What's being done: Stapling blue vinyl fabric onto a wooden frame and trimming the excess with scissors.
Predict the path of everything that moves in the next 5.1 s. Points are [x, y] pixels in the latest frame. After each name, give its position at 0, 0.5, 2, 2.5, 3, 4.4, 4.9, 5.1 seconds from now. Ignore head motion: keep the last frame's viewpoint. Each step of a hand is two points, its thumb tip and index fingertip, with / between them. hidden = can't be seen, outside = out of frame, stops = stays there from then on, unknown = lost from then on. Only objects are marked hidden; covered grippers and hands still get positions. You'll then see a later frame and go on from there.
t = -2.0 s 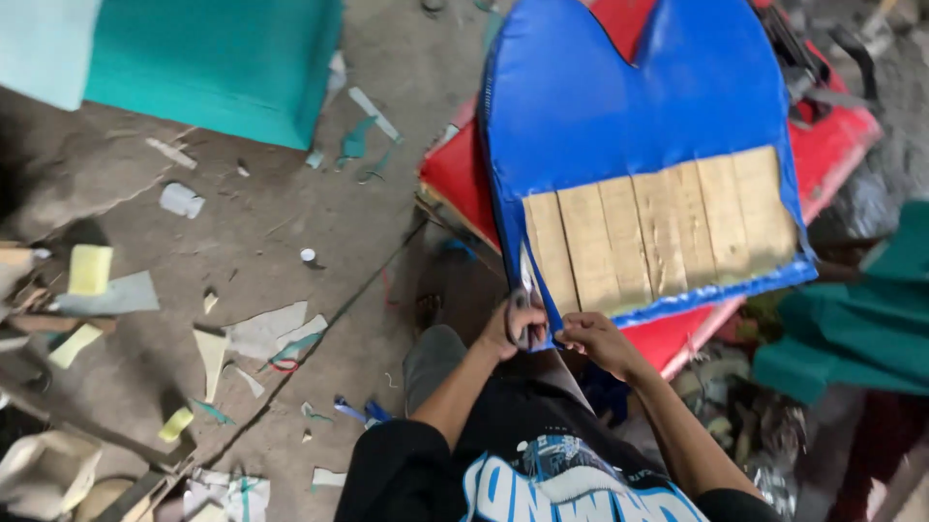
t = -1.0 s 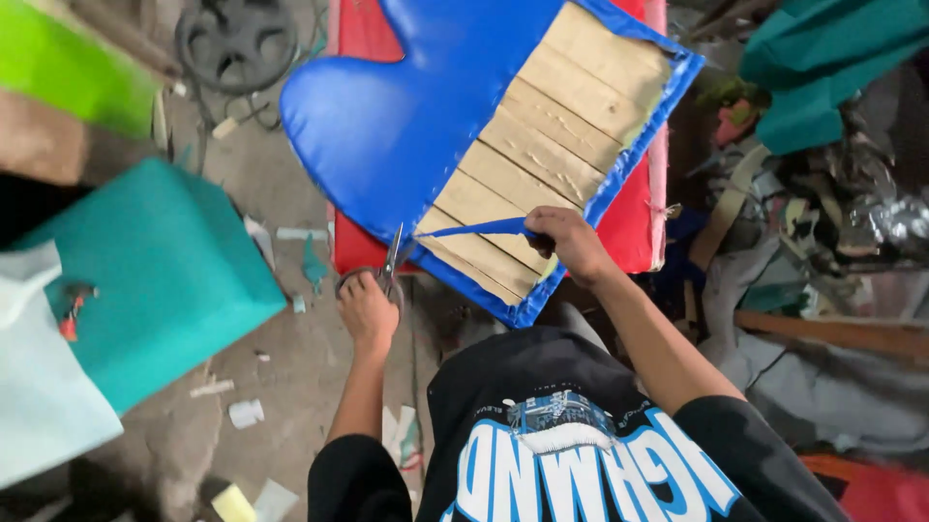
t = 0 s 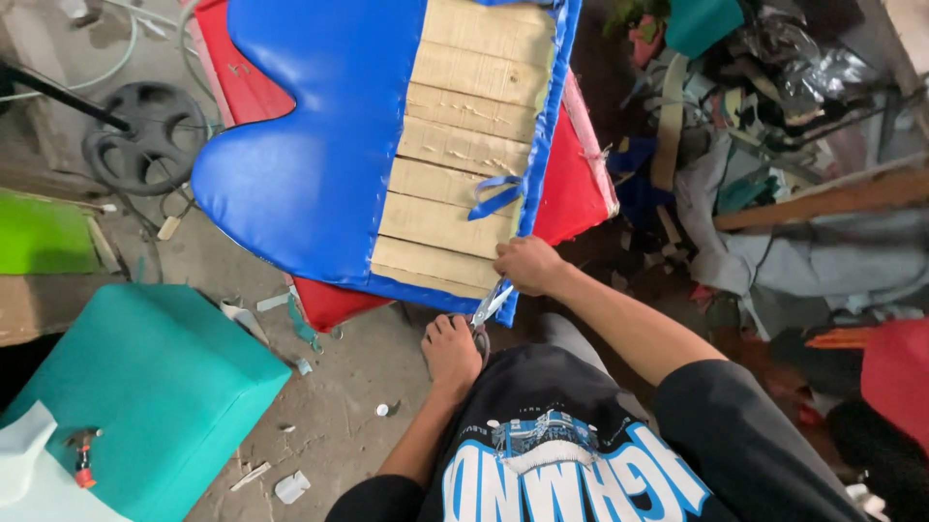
blue vinyl-covered wooden panel: [395, 142] [395, 142] [409, 174] [474, 241] [449, 157] [438, 162] stops
metal scissors: [483, 313] [500, 311] hidden [307, 370] [401, 296] [529, 367] [564, 298] [578, 275]
blue vinyl strip: hidden hidden hidden hidden hidden hidden [586, 291] [608, 273]
left hand: [464, 341]/[460, 329] [496, 339]/[487, 333] unknown
right hand: [509, 273]/[509, 275] [499, 278]/[499, 280] [608, 76]/[606, 84] [641, 357]/[649, 338] [547, 335]/[539, 337] [520, 344]/[522, 343] [552, 345]/[547, 346] [568, 340]/[563, 339]

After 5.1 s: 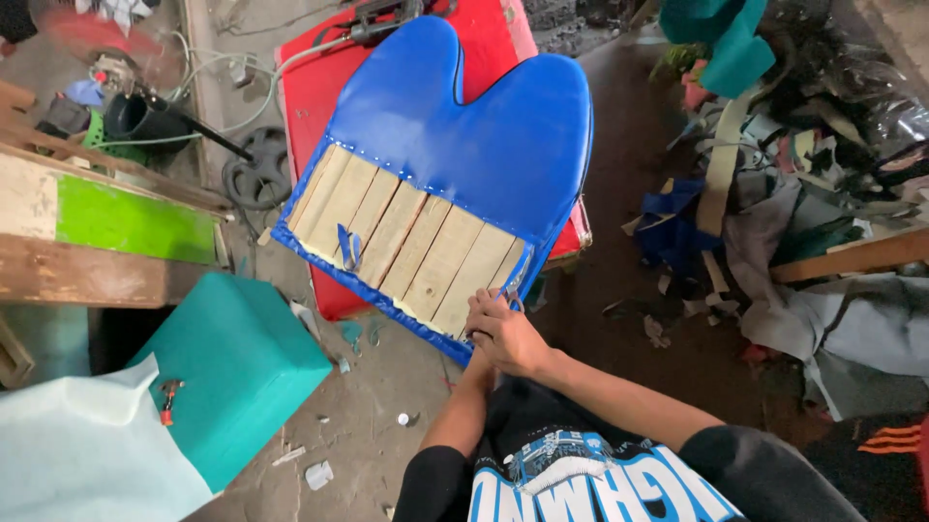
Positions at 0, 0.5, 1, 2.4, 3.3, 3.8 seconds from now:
metal scissors: [512, 284] [481, 263] [482, 254] [433, 337] [435, 340] [427, 345]
blue vinyl strip: [518, 278] [542, 244] [585, 270] hidden hidden hidden
left hand: [487, 299]/[485, 304] [463, 269]/[463, 263] [461, 268]/[465, 260] [425, 320]/[422, 320] [423, 325]/[422, 328] [410, 345]/[407, 341]
right hand: [474, 333]/[468, 332] [554, 248]/[551, 238] [592, 266]/[592, 253] [475, 359]/[481, 346] [470, 356]/[468, 349] [485, 351]/[485, 341]

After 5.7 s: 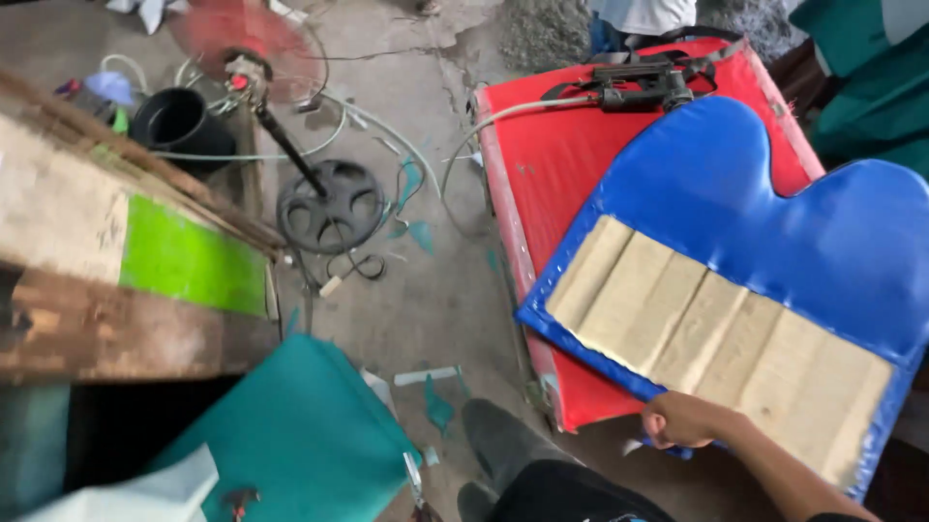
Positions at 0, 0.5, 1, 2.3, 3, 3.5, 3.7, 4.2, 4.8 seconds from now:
blue vinyl-covered wooden panel: [748, 283] [699, 250] [688, 250] [662, 268] stops
metal scissors: hidden hidden [416, 142] outside [573, 78] [567, 41] outside outside [552, 105]
black pneumatic staple gun: [639, 87] [639, 87] [639, 87] [639, 87] [639, 87] [617, 93] [576, 106] [600, 73] [570, 88]
long black strap: [682, 65] [682, 65] [682, 65] outside outside outside outside outside outside
right hand: [672, 437]/[663, 444] [683, 104]/[718, 103] [708, 95]/[716, 116] [507, 169]/[521, 173] [569, 114]/[570, 139] [597, 86]/[594, 107] [556, 90]/[556, 115] [614, 54]/[609, 71] [590, 144]/[584, 144]

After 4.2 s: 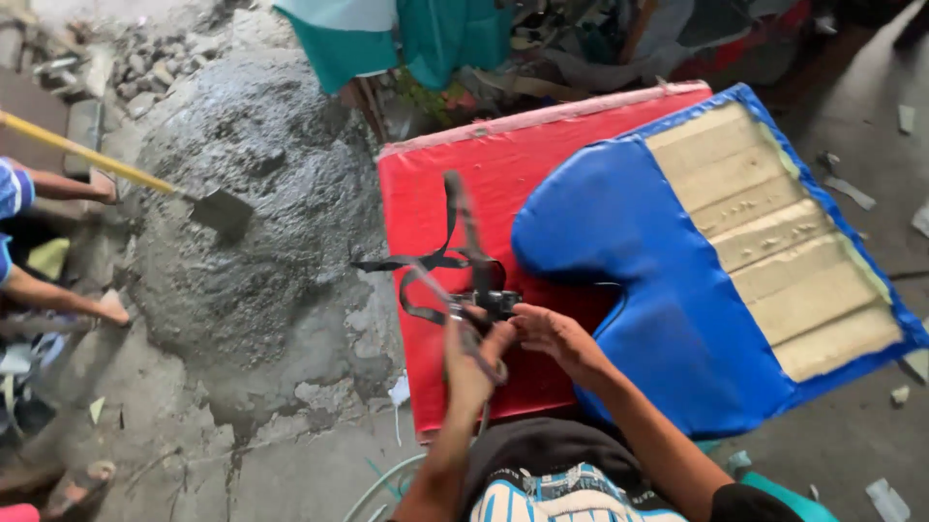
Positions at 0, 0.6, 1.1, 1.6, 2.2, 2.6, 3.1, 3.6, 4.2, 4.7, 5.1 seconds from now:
metal scissors: [462, 322] [580, 381] [577, 356] [557, 354] [575, 362] [575, 373] [522, 361] [527, 354] stops
black pneumatic staple gun: [491, 307] [481, 335] stops
long black strap: [443, 261] [512, 256] [516, 259] [500, 262] [477, 269] [435, 238] stops
short black strap piece: hidden hidden hidden hidden hidden [603, 354] [646, 373] [652, 361] [679, 370] [679, 369] [653, 349]
left hand: [514, 322]/[493, 318] [590, 424]/[582, 400] [597, 393]/[587, 377] [572, 391]/[567, 376] [578, 399]/[575, 386] [576, 409]/[569, 403] [540, 386]/[520, 387] [654, 357]/[653, 354] [669, 382]/[669, 380] [676, 381]/[680, 384] [540, 311]/[554, 308]
right hand: [543, 311]/[516, 306] [664, 350]/[657, 355] [678, 347]/[668, 347] [625, 339]/[613, 325] [601, 338]/[600, 348] [598, 355]/[598, 361] [646, 358]/[648, 348] [649, 378]/[645, 358] [660, 386]/[657, 376] [678, 385]/[668, 379] [727, 375]/[718, 387]

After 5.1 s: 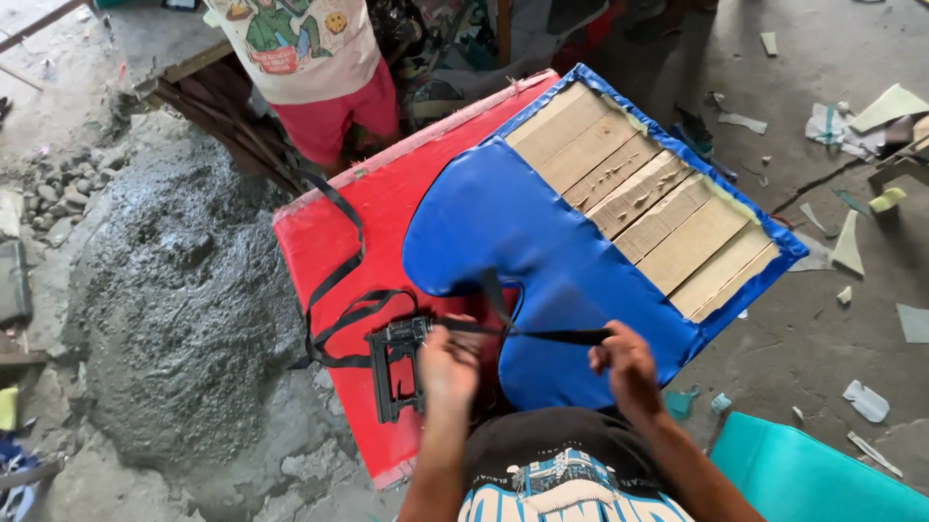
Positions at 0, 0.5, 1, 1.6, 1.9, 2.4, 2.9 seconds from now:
short black strap piece: [544, 334] [654, 301] [589, 323] [593, 321] [578, 315] [589, 309] [605, 306]
left hand: [443, 326]/[453, 320] [333, 369]/[320, 355] [585, 326]/[585, 329] [589, 324]/[588, 328] [583, 316]/[568, 305] [583, 315]/[596, 333] [589, 321]/[603, 345]
right hand: [606, 340]/[600, 353] [694, 295]/[689, 299] [604, 317]/[608, 325] [604, 321]/[607, 333] [582, 325]/[594, 308] [603, 296]/[610, 279] [642, 252]/[613, 261]

